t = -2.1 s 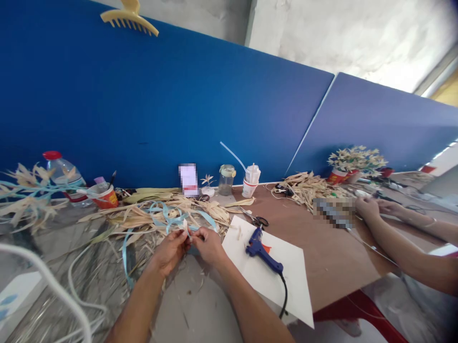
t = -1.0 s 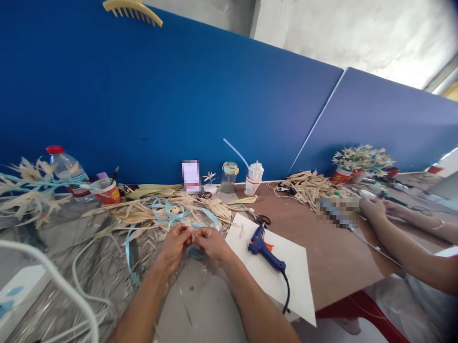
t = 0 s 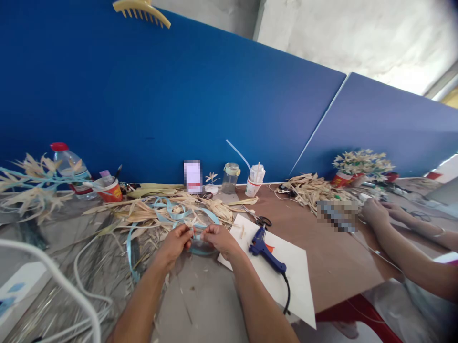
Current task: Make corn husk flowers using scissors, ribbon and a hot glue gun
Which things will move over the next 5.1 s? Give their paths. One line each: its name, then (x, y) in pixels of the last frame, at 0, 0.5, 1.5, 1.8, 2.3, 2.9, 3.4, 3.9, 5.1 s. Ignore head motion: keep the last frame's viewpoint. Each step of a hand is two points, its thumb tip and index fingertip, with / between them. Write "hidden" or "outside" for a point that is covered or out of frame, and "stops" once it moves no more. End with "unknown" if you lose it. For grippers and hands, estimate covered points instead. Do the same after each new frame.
light blue ribbon: (200, 248) (198, 239) (203, 238) (203, 236) (203, 237) (203, 237) (201, 237) (200, 237) (195, 242)
blue hot glue gun: (263, 250) (263, 250) (263, 250) (261, 248) (267, 243) (283, 235) (225, 254) (211, 254) (208, 258)
right hand: (201, 237)/(203, 237) (209, 225)/(205, 225) (259, 229)/(256, 229) (267, 262)/(268, 251) (277, 254)/(272, 241) (281, 245)/(271, 242) (219, 267)/(221, 263) (210, 265)/(208, 254) (209, 267)/(206, 265)

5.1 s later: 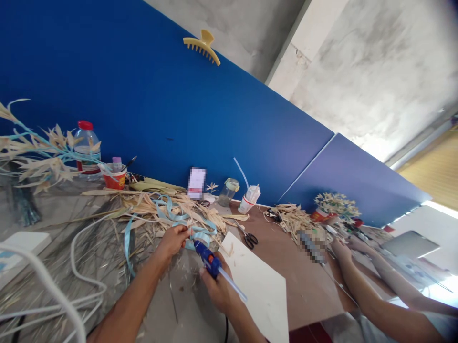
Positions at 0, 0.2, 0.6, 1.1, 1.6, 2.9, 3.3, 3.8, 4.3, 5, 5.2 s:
corn husk flower on wire stem: (190, 227) (190, 226) (191, 227) (193, 228) (195, 231) (194, 235) (197, 236) stops
light blue ribbon: (193, 243) (193, 245) (197, 247) (199, 247) (197, 250) (193, 255) (193, 254) (193, 255) (195, 257) (196, 251) (194, 255)
blue hot glue gun: (208, 258) (214, 264) (250, 266) (251, 275) stops
left hand: (196, 230)/(192, 236) (195, 229)/(191, 236) (196, 230)/(193, 235) (199, 231)/(194, 237) (198, 232)/(193, 238) (198, 234)/(191, 235) (202, 234)/(193, 235) stops
right hand: (205, 268)/(201, 266) (209, 275)/(207, 271) (247, 271)/(249, 272) (250, 244)/(242, 240) (197, 236)/(200, 246) (194, 242)/(194, 248) (197, 244)/(199, 246) (194, 244)/(198, 249) (196, 248)/(200, 251) (196, 250)/(190, 249) (197, 248)/(194, 250)

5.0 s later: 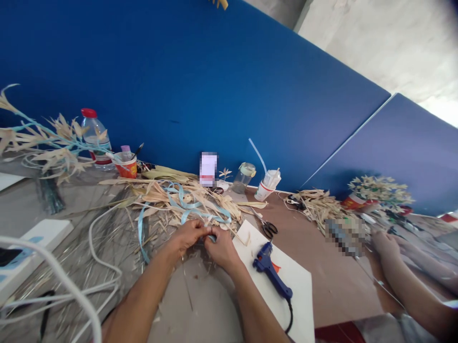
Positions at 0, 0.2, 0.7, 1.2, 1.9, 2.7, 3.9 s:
right hand: (208, 238)/(202, 237) (209, 237)/(206, 239) (205, 236)/(210, 240) (204, 238)/(208, 240) (204, 239)/(207, 244) (205, 239)/(207, 245) (216, 221)/(214, 225)

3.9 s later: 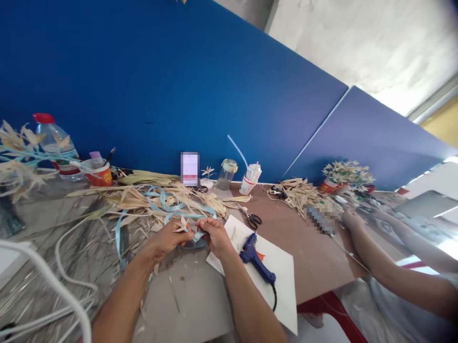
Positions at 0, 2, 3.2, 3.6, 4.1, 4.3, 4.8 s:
corn husk flower on wire stem: (183, 227) (176, 215) (175, 216) (178, 217) (180, 218) stops
light blue ribbon: (198, 236) (193, 225) (193, 226) (195, 229) (195, 231) (193, 233) (193, 234)
black-handled scissors: (250, 218) (261, 207) (213, 255) stops
left hand: (195, 234)/(191, 235) (189, 222)/(188, 222) (185, 220)/(195, 220) (190, 225)/(198, 222) (188, 225)/(196, 222) (189, 225)/(190, 226) (191, 227)/(192, 227)
right hand: (198, 221)/(197, 225) (256, 212)/(252, 211) (203, 273)/(200, 261) stops

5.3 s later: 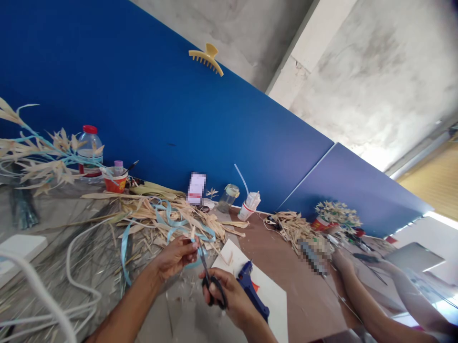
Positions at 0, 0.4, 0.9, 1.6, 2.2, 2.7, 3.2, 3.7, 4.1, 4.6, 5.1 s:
corn husk flower on wire stem: (192, 234) (191, 233) (192, 237) (194, 237) (195, 239) (194, 240) (197, 243) stops
light blue ribbon: (199, 253) (198, 253) (199, 256) (199, 259) (200, 261) (199, 263) (201, 265) stops
black-handled scissors: (209, 278) (208, 280) (211, 284) (208, 288) (208, 293) (205, 292) stops
left hand: (201, 245)/(199, 245) (199, 244)/(199, 246) (199, 250)/(198, 250) (202, 250)/(200, 253) (202, 253)/(200, 256) (201, 254)/(199, 257) (204, 257)/(201, 262) stops
right hand: (210, 285)/(199, 280) (211, 288)/(197, 281) (216, 291)/(200, 287) (213, 293)/(199, 292) (211, 298)/(198, 297) (209, 295)/(197, 295) (206, 299)/(195, 295) (204, 299)/(194, 294) (205, 298)/(192, 293) (204, 300)/(191, 295) (209, 296)/(192, 291)

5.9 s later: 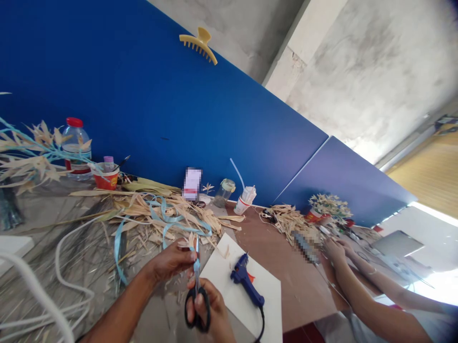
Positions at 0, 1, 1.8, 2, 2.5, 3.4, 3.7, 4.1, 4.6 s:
corn husk flower on wire stem: (191, 242) (192, 251) (174, 222) (174, 221) (179, 224) (187, 225) (194, 228) (189, 225) (201, 228)
light blue ribbon: (195, 265) (195, 275) (191, 239) (191, 240) (190, 241) (191, 244) (192, 248) (190, 251) (196, 254)
black-handled scissors: (197, 290) (212, 285) (198, 276) (196, 274) (215, 265) stops
left hand: (198, 256)/(197, 260) (199, 265)/(197, 268) (184, 228)/(183, 229) (184, 228)/(183, 229) (190, 233)/(189, 233) (189, 225)/(187, 224) (196, 230)/(194, 227) (195, 229)/(189, 230) (203, 236)/(198, 244)
right hand: (201, 294)/(187, 288) (221, 291)/(202, 288) (199, 267)/(204, 260) (194, 273)/(200, 263) (198, 235)/(193, 243) (207, 226)/(200, 235) (202, 228)/(197, 238) (196, 233)/(192, 237) (202, 230)/(200, 232)

